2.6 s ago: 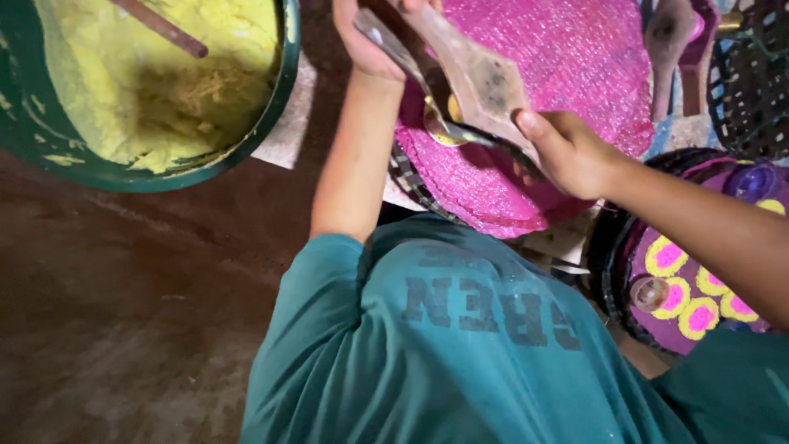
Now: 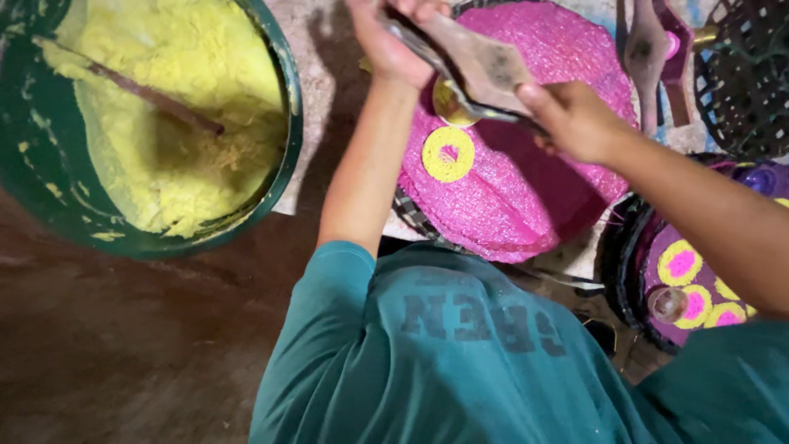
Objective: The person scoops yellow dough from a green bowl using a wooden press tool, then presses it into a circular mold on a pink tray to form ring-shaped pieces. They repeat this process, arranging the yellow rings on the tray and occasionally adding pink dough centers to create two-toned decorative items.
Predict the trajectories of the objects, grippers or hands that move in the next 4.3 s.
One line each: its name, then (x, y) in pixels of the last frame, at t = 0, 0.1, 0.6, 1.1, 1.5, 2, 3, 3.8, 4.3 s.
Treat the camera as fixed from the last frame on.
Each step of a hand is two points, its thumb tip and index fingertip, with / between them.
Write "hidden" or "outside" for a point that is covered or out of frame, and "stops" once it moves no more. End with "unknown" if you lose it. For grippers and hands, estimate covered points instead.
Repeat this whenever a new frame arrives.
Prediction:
wooden dough press with brass barrel: (475, 72) (497, 71) (675, 92) (716, 111) (673, 85) (573, 84) (475, 40) (625, 57) (667, 123)
thin white ring mold: hidden (458, 101) (472, 73) (507, 9) (507, 9) (451, 79) (448, 92) (447, 87) (467, 53)
round woven tray with pink liner: (515, 133) (515, 133) (515, 133) (501, 106) (526, 84) (503, 83) stops
left hand: outside/(395, 8) outside (485, 107)/(471, 15) outside (419, 88)/(410, 46) (471, 79)/(461, 30) outside (437, 124)/(443, 41) (457, 98)/outside
right hand: (528, 88)/(535, 125) (556, 89)/(562, 124) (732, 149)/(652, 134) (749, 178)/(664, 155) (715, 149)/(635, 137) (636, 124)/(578, 125) (522, 55)/(524, 77) (663, 101)/(617, 106) (675, 182)/(624, 168)

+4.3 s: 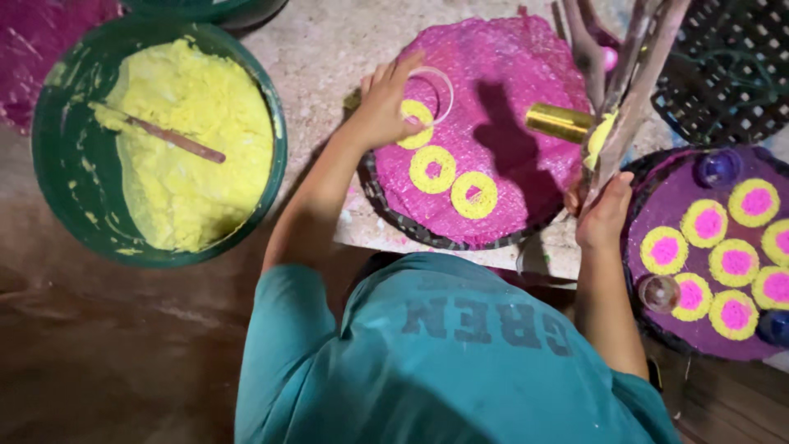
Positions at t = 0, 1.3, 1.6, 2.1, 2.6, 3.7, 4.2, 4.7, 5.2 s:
wooden dough press with brass barrel: (610, 126) (188, 273) outside (14, 209) (24, 221) (31, 166) (26, 145) (48, 149) (91, 159)
thin white ring mold: (425, 95) (437, 62) stops
wooden spatula: (160, 133) (160, 133) (152, 133) (181, 157) (205, 176) (166, 137) (207, 138) (225, 123) (228, 120)
left hand: (422, 132)/(418, 54) (172, 323)/(211, 296) (44, 234)/(43, 225) (44, 209)/(17, 202) (46, 213)/(21, 208) (71, 184)/(25, 165) (41, 144)/outside (29, 149)/outside (82, 162)/(18, 136)
right hand: (628, 176)/(585, 172) (263, 144)/(255, 154) (102, 144)/(73, 114) (132, 132)/(114, 115) (148, 193)/(144, 199) (110, 157)/(90, 149) (155, 180)/(144, 158) (164, 159)/(161, 142) (120, 152)/(124, 147)

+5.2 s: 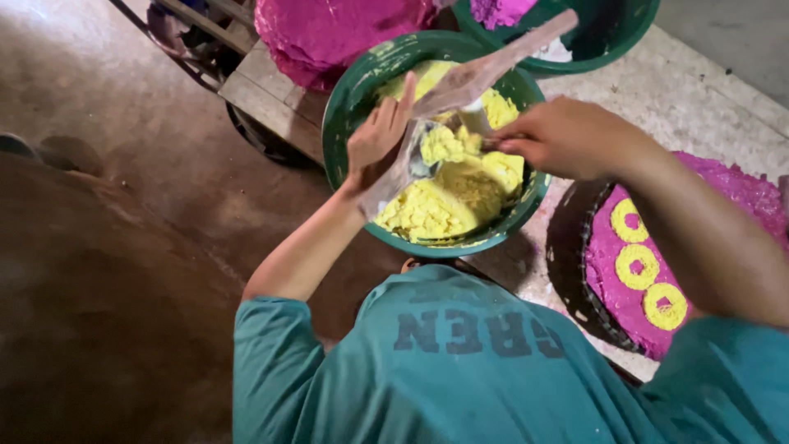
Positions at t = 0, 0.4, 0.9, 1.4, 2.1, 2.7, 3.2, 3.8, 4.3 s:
wooden dough press with brass barrel: (432, 130) (384, 132) (380, 117) (374, 92) (317, 64) (640, 269) (732, 373) outside outside
thin white ring mold: (683, 199) (683, 199) (683, 199) (683, 199) (683, 199) (683, 199) (683, 199) (683, 199) (658, 249)
round woven tray with pink liner: (688, 253) (688, 253) (688, 253) (688, 253) (688, 253) (688, 253) (688, 253) (676, 279) (737, 307)
wooden spatula: (493, 143) (457, 156) (461, 142) (449, 132) (460, 133) (413, 154) stops
left hand: (411, 123)/(408, 82) (403, 163)/(387, 122) (387, 143)/(376, 106) (381, 104)/(365, 60) (356, 96)/(343, 67) (578, 288)/(596, 248) (687, 378)/(701, 358) (639, 197)/(648, 188) (614, 291)/(654, 269)
right hand: (505, 154)/(491, 145) (526, 179)/(519, 166) (530, 173)/(510, 151) (465, 162)/(456, 142) (466, 169)/(459, 144) outside outside outside outside

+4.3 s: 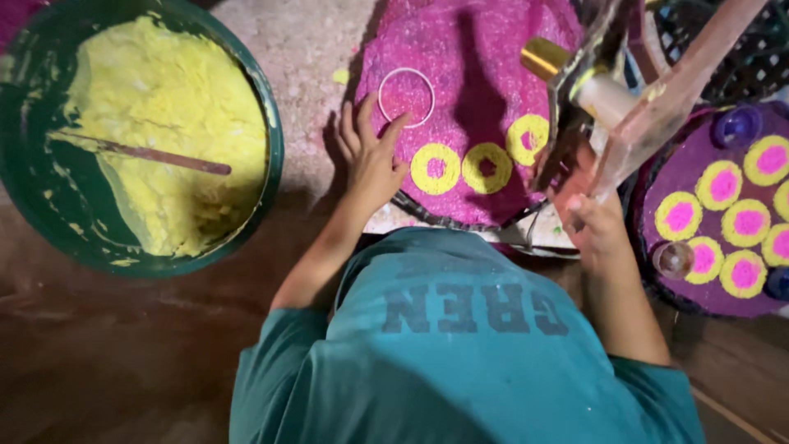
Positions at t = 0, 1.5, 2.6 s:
wooden dough press with brass barrel: (604, 96) (429, 113) (447, 121)
thin white ring mold: (406, 97) (392, 145) (392, 145)
left hand: (397, 166)/(407, 123) (290, 43)/(313, 36) (341, 36)/(375, 31)
right hand: (573, 205)/(564, 136) (490, 124)/(474, 156) (510, 138)/(500, 173)

